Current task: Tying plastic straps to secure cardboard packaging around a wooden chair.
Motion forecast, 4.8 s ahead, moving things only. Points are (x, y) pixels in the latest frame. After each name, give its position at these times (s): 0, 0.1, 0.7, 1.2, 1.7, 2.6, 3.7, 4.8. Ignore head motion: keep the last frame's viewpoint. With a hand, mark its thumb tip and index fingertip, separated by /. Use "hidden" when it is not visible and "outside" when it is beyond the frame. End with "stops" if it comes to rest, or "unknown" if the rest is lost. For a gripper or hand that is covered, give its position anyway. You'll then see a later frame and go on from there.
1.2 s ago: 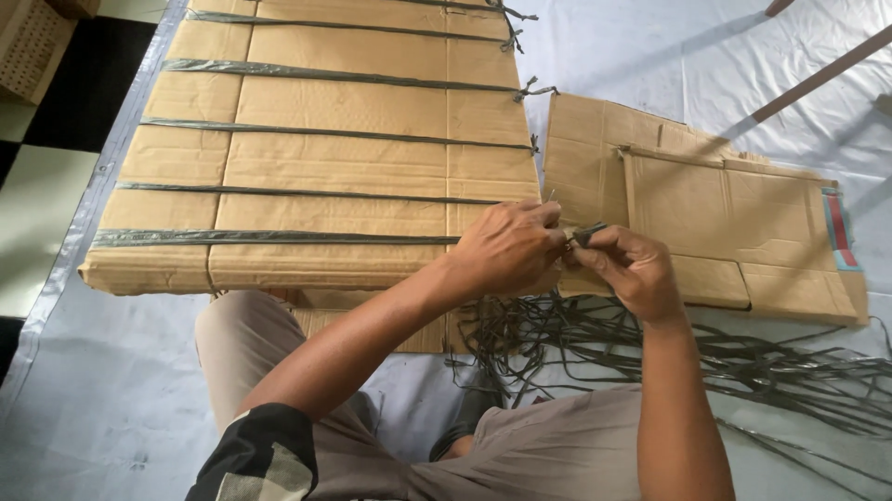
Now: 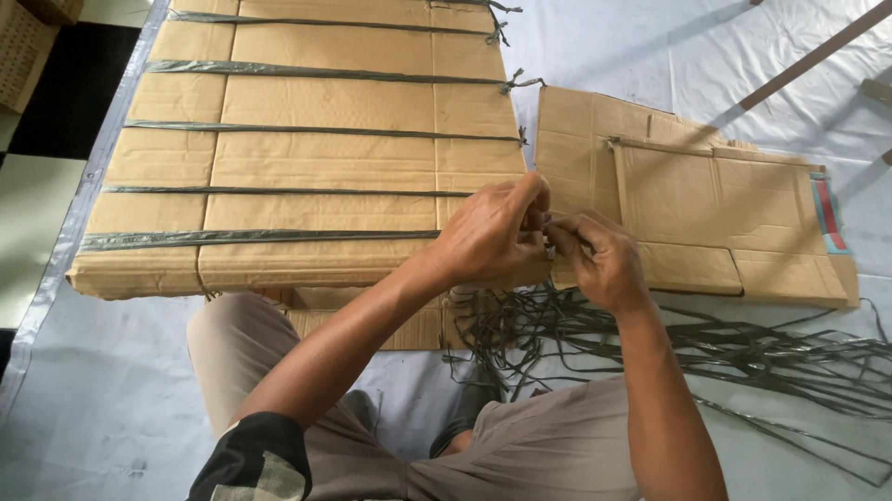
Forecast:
dark plastic tying strap: (549, 231) (548, 230) (552, 235) (547, 226) (548, 226) (554, 227) (561, 229) (567, 236)
left hand: (533, 240)/(543, 208) (533, 236)/(543, 205) (546, 236)/(555, 234) (544, 232)/(543, 226) (540, 225)/(538, 224) (543, 245)/(550, 225) (568, 229)/(562, 225) (555, 238)/(557, 232)
right hand: (553, 224)/(548, 227) (552, 226)/(545, 229) (563, 215)/(556, 242) (556, 214)/(553, 215) (547, 226)/(545, 219) (552, 220)/(546, 227) (561, 238)/(556, 228) (569, 235)/(573, 250)

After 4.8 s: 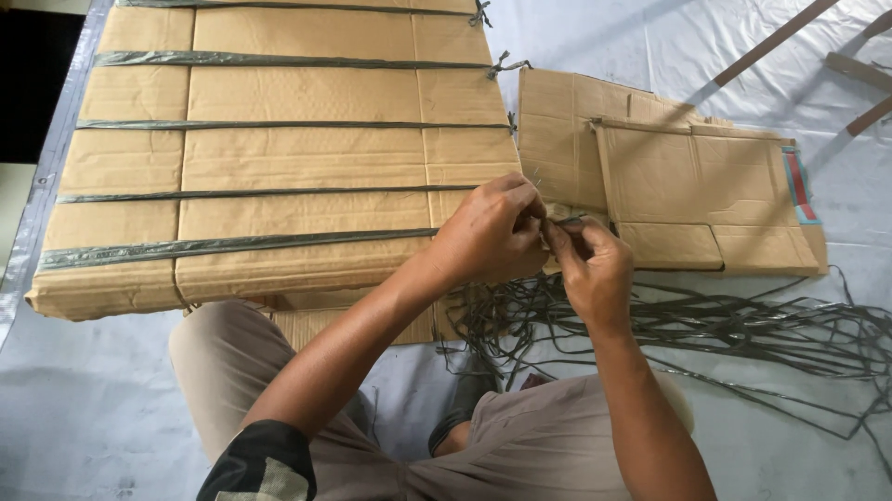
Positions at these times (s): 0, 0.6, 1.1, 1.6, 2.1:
right hand: (549, 224)/(553, 239) (552, 219)/(558, 224) (550, 225)/(547, 221) stops

